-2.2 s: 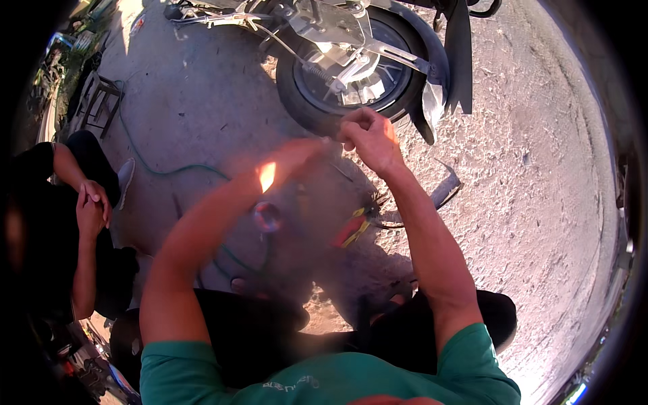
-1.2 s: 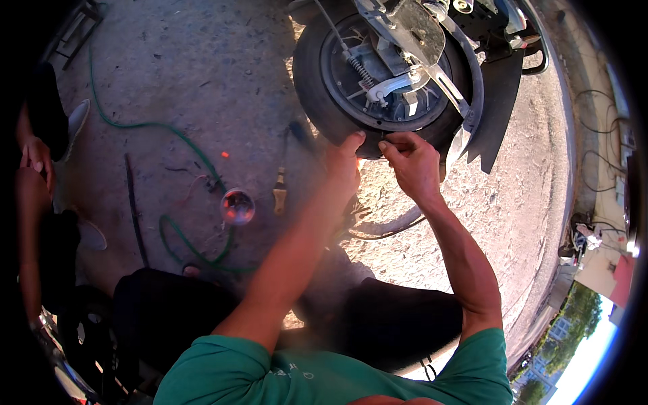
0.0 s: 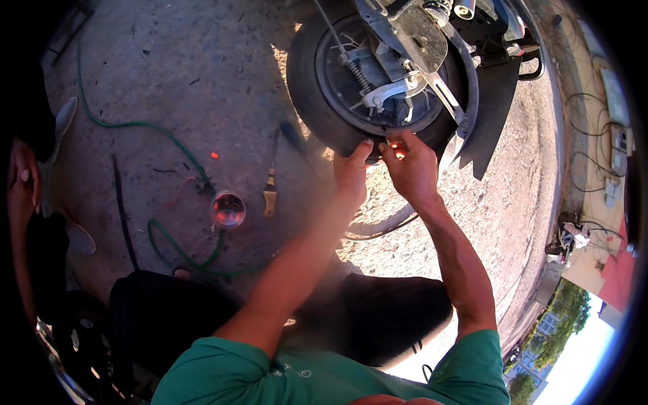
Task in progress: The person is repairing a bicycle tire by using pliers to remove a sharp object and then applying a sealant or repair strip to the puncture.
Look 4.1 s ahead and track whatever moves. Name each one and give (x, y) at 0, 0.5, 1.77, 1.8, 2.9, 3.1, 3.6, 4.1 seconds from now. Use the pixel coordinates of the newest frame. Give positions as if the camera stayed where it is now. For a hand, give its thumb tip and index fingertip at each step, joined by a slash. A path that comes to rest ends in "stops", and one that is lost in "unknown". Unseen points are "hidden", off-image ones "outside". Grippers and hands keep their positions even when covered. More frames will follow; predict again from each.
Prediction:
left hand: (366, 142)/(361, 130) (376, 142)/(366, 133) (368, 153)/(356, 140) (368, 153)/(355, 142) (367, 154)/(360, 145) (367, 172)/(359, 159) (373, 156)/(362, 147) (378, 145)/(371, 135)
right hand: (383, 145)/(389, 139) (388, 147)/(391, 143) (380, 157)/(382, 155) (381, 158)/(382, 155) (378, 154)/(386, 150) (381, 157)/(385, 153) (376, 149)/(386, 152) (381, 144)/(385, 157)

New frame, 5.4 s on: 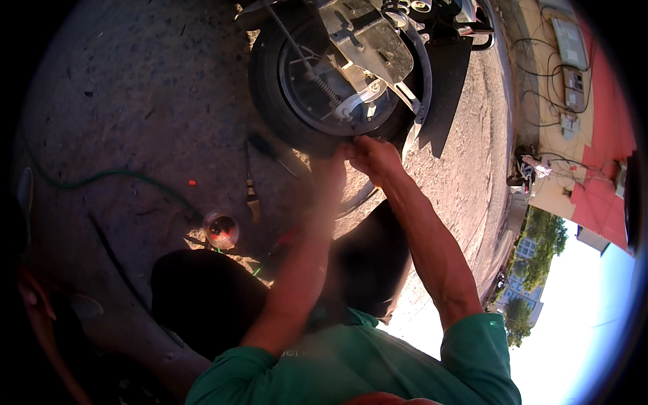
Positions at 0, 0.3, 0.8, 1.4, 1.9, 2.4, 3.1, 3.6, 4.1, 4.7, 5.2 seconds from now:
black-handled screwdriver: (270, 153) (270, 153) (270, 153) (259, 166) (263, 177) (319, 164) (308, 163) (315, 169) (305, 164) (316, 165) (317, 163)
left hand: (346, 145)/(334, 133) (344, 145)/(335, 131) (345, 146)/(335, 139) (259, 158)/(265, 147) (261, 191)/(261, 176) (322, 171)/(310, 166) (310, 169)/(302, 164) (323, 186)/(318, 185) (310, 168)/(298, 166) (318, 169)/(311, 166) (319, 170)/(312, 166)
right hand: (351, 145)/(350, 144) (358, 144)/(356, 144) (354, 145)/(354, 145) (351, 134)/(350, 136) (350, 133)/(349, 136) (346, 135)/(345, 138) (349, 141)/(350, 144) (341, 138)/(339, 141) (341, 139)/(340, 142) (338, 140)/(340, 138) (343, 139)/(346, 142)

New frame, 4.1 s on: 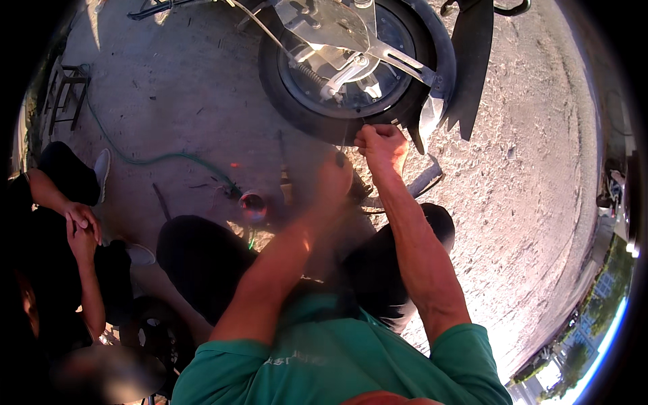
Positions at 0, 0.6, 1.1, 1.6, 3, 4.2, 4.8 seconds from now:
black-handled screwdriver: (341, 153) (345, 154) (347, 152) (347, 152) (351, 151) (359, 154) (354, 150)
left hand: (346, 157)/(338, 155) (352, 158)/(348, 155) (355, 159)/(350, 155) (354, 158)/(348, 151) (362, 163)/(355, 151) (365, 161)/(358, 154) (361, 156)/(356, 152)
right hand: (364, 125)/(368, 128) (368, 127)/(374, 126) (369, 125)/(377, 129) (372, 127)/(380, 134) (372, 126)/(383, 127) (382, 127)/(390, 128) (379, 136)/(381, 138)

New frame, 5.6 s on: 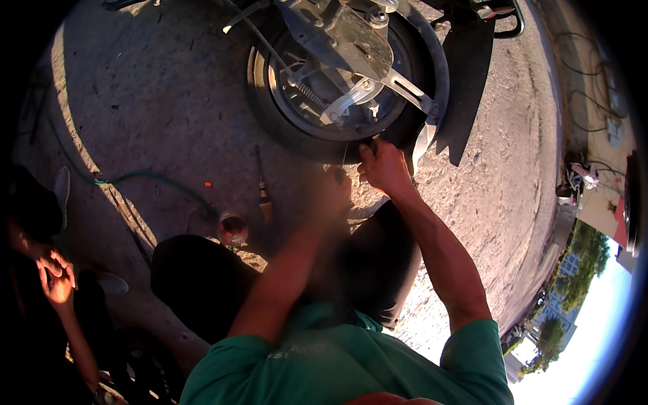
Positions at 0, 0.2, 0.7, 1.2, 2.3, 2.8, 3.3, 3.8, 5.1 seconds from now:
right hand: (358, 150)/(367, 156) (345, 152)/(354, 159) (341, 143)/(346, 153) (350, 141)/(365, 150) (354, 147)/(358, 151) (354, 146)/(357, 148) (353, 145)/(350, 154) (357, 137)/(349, 146) (350, 143)/(354, 154)

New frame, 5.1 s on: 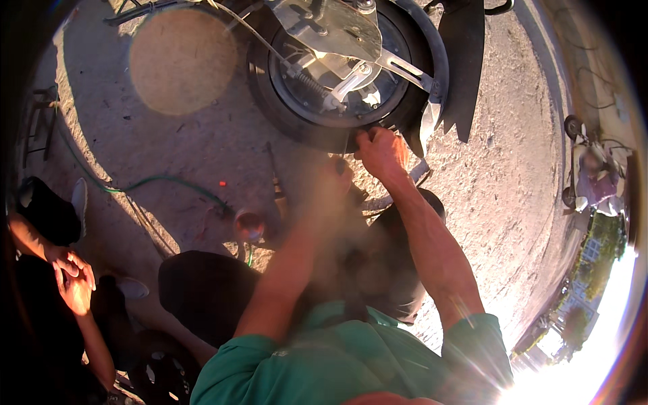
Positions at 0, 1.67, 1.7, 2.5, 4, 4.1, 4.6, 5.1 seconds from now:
black-handled screwdriver: (341, 160) (303, 158) (303, 158) (321, 166) (331, 195) stops
yellow-handled pliers: hidden (334, 211) (334, 211) (334, 211) (331, 210) (331, 207) (320, 198) (357, 166)
left hand: (346, 166)/(338, 158) (311, 166)/(310, 168) (310, 167)/(310, 169) (316, 169)/(314, 188) (326, 230)/(316, 206) (327, 227)/(317, 207) (317, 219)/(313, 212) (346, 201)/(350, 175)
right hand: (359, 132)/(364, 143) (327, 130)/(320, 126) (326, 131)/(319, 127) (335, 129)/(335, 110) (350, 130)/(347, 118) (349, 130)/(346, 118) (347, 128)/(343, 118) (355, 129)/(353, 116)

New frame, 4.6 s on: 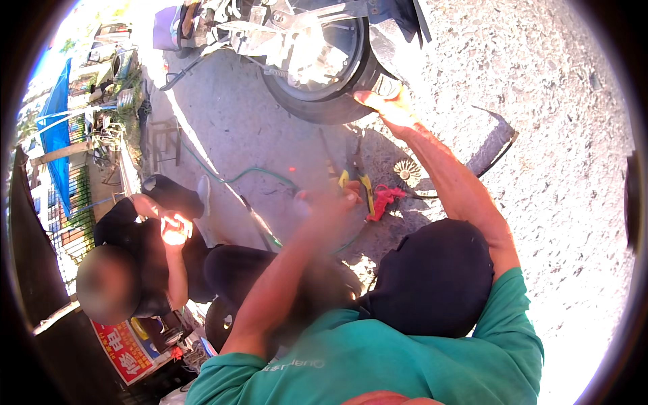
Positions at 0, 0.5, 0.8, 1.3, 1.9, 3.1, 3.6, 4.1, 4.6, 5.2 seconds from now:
black-handled screwdriver: (355, 162) (355, 162) (355, 162) (355, 162) (355, 162) (355, 162) (355, 162) (351, 171) (306, 170) (288, 125)
yellow-handled pliers: (355, 173) (337, 130) (332, 119) (335, 115) (329, 121) (340, 124) (370, 205) (365, 202) stops
left hand: (353, 196)/(360, 191) (324, 165)/(354, 141) (310, 146)/(340, 126) (328, 148)/(343, 131) (330, 154)/(351, 142) (335, 159)/(324, 161) (373, 222)/(362, 216) (354, 192)/(342, 176) (297, 193)/(298, 167) (295, 120)/(294, 115)
right hand: (356, 96)/(355, 88) (360, 94)/(357, 83) (360, 94)/(359, 84) (360, 95)/(358, 84) (359, 95)/(360, 86) (348, 104)/(349, 100) (353, 98)/(355, 79) stops

